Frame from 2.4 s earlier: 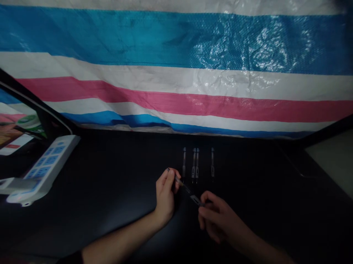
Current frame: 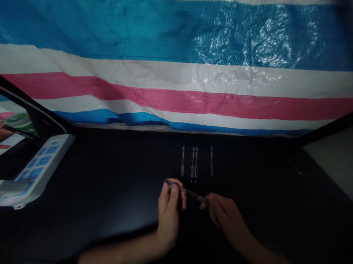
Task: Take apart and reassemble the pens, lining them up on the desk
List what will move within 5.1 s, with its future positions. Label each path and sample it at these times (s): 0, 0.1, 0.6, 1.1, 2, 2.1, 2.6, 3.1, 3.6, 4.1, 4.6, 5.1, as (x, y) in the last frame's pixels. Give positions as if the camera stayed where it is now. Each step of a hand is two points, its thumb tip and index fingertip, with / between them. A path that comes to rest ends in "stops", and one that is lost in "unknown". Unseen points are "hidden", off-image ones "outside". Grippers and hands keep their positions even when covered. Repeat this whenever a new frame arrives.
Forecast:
clear gel pen with grey grip: (189, 193) (190, 191) (189, 192) (187, 191) (186, 185) (181, 180) (182, 180) (181, 179) (180, 176) (173, 170) (180, 164) (187, 165)
clear gel pen with grey grip: (183, 163) (183, 163) (183, 163) (183, 163) (183, 163) (183, 163) (183, 163) (183, 163) (183, 163) (183, 163) (183, 163) (191, 166)
left hand: (175, 181)/(182, 188) (174, 181)/(181, 186) (173, 181)/(180, 186) (173, 180)/(179, 185) (182, 171)/(179, 157) (180, 166)/(172, 151) (183, 165)/(176, 156) (182, 163)/(175, 154) (180, 162)/(175, 153) (173, 155)/(169, 145) (173, 159)/(172, 152) (179, 170)/(186, 165)
right hand: (208, 194)/(203, 211) (205, 199)/(201, 197) (204, 200)/(204, 205) (203, 199)/(202, 207) (201, 196)/(195, 202) (201, 195)/(194, 201) (201, 194)/(195, 203) (201, 193)/(195, 202) (201, 194)/(195, 203) (201, 193)/(195, 203) (201, 192)/(196, 201) (206, 189)/(201, 194)

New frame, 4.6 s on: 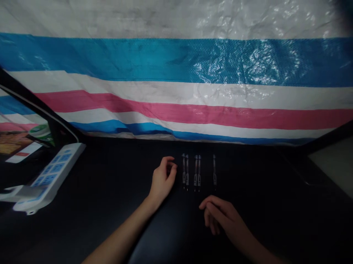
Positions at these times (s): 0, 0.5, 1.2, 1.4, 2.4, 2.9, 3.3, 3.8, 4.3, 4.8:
clear gel pen with grey grip: (215, 172) (215, 172) (215, 171) (214, 171) (210, 203) (202, 207) (201, 210) (196, 202) stops
left hand: (177, 167)/(176, 160) (183, 179)/(189, 173) (182, 178)/(188, 173) (184, 179)/(189, 174) (191, 195)/(200, 216) (183, 204)/(188, 219) (178, 202)/(185, 221) (172, 197)/(179, 215) stops
right hand: (205, 201)/(200, 211) (210, 198)/(204, 203) (225, 188)/(213, 186) (223, 186)/(213, 185) (238, 205)/(240, 213) (221, 209)/(213, 206) (225, 223)/(217, 210) (227, 206)/(219, 217) (223, 208)/(220, 211) (224, 201)/(219, 217)

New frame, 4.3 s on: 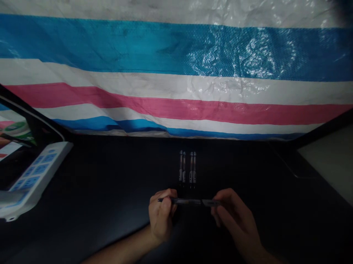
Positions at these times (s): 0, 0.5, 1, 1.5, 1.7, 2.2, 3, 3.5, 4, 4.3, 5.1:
clear gel pen with grey grip: (191, 202) (191, 201) (194, 208) (188, 199) (188, 199) (191, 205) (189, 206) (190, 208) (190, 208) (190, 207) (180, 185)
left hand: (167, 197)/(174, 214) (168, 196)/(173, 215) (170, 200)/(175, 219) (164, 192)/(170, 212) (165, 191)/(171, 211) (168, 197)/(173, 215) (166, 198)/(173, 217) (167, 198)/(174, 218) (168, 200)/(172, 218) (169, 200)/(173, 216) (181, 174)/(174, 155)
right hand: (217, 205)/(214, 209) (218, 198)/(213, 214) (224, 210)/(225, 212) (246, 205)/(250, 209) (245, 204)/(248, 209) (220, 211)/(217, 206) (217, 213)/(212, 201) (218, 216)/(207, 221) (212, 206)/(222, 235) (211, 201)/(221, 231) (202, 197)/(196, 211)

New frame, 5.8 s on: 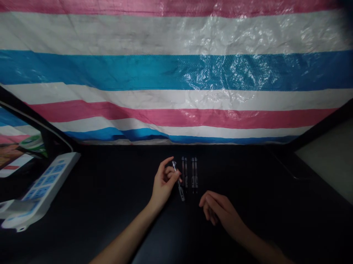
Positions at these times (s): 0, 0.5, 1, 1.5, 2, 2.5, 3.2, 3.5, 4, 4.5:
clear gel pen with grey grip: (183, 173) (183, 173) (183, 173) (183, 173) (182, 173) (191, 172) (197, 174) (197, 174) (198, 172) (200, 172)
clear gel pen with grey grip: (186, 175) (186, 175) (186, 175) (186, 175) (186, 175) (194, 174) (200, 176) (200, 175) (201, 173) (202, 173)
clear gel pen with grey grip: (193, 175) (193, 175) (193, 175) (193, 175) (193, 175) (198, 174) (203, 175) (203, 175) (204, 173) (205, 173)
clear gel pen with grey grip: (196, 175) (196, 175) (196, 175) (196, 175) (196, 175) (201, 174) (206, 174) stops
clear gel pen with grey grip: (179, 183) (179, 183) (178, 180) (174, 174) (180, 174) (188, 174) (195, 176) (194, 175) (194, 173) (196, 173)
left hand: (180, 171)/(173, 158) (181, 171)/(175, 159) (179, 169)/(173, 159) (175, 165)/(170, 152) (171, 176)/(179, 175) (184, 181)/(190, 178) (196, 197)/(198, 182) (195, 195)/(198, 183) stops
right hand: (204, 193)/(200, 207) (203, 191)/(201, 205) (202, 193)/(200, 205) (202, 191)/(201, 203) (210, 185)/(208, 189) (210, 190)/(201, 177) (208, 195)/(201, 180) (207, 196)/(201, 182) (207, 193)/(200, 182) (211, 194)/(204, 181)

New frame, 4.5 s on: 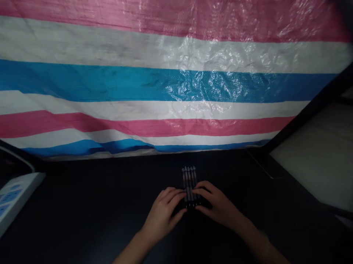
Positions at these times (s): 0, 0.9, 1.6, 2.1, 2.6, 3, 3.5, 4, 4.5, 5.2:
clear gel pen with grey grip: (184, 185) (184, 187) (184, 185) (180, 187) (176, 189) (185, 194) (180, 204) (180, 203) (182, 201) (182, 206)
left hand: (184, 208)/(188, 196) (176, 196)/(176, 204) (174, 200)/(186, 187) (169, 202)/(186, 195) (175, 205)/(186, 199) (181, 215)/(189, 198) (180, 193)/(182, 189) (183, 193)/(184, 190) (183, 195)/(185, 186) (183, 195)/(184, 186)
right hand: (200, 206)/(192, 193) (208, 187)/(208, 192) (208, 182)/(211, 192) (208, 183)/(210, 194) (193, 207)/(187, 211) (189, 213)/(185, 228) (184, 221)/(179, 241) (183, 227)/(189, 232) (184, 220)/(181, 224) (185, 218)/(181, 229)

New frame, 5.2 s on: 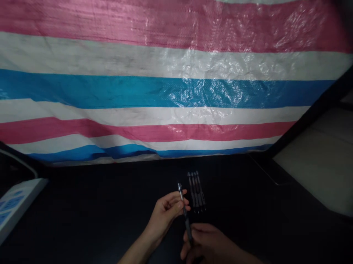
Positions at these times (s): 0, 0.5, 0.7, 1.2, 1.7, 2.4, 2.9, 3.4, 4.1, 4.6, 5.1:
clear gel pen with grey grip: (185, 213) (183, 208) (184, 209) (175, 202) (184, 212) (183, 210) (183, 211) (186, 211) (183, 210) stops
left hand: (186, 200)/(186, 191) (183, 199)/(183, 189) (184, 199)/(184, 190) (173, 189)/(172, 182) (186, 202)/(183, 201) (185, 204)/(183, 203) (185, 206)/(184, 205) (185, 204)/(181, 206) (182, 202)/(182, 199) (184, 203)/(183, 201) (185, 203)/(183, 203)
right hand: (188, 226)/(184, 237) (190, 227)/(183, 235) (188, 241)/(189, 242) outside/(192, 250) (188, 247)/(193, 240) (189, 231)/(198, 237) (189, 230)/(196, 240) (193, 229)/(205, 236) (192, 222)/(193, 237) (190, 228)/(193, 236) (192, 225)/(191, 243)

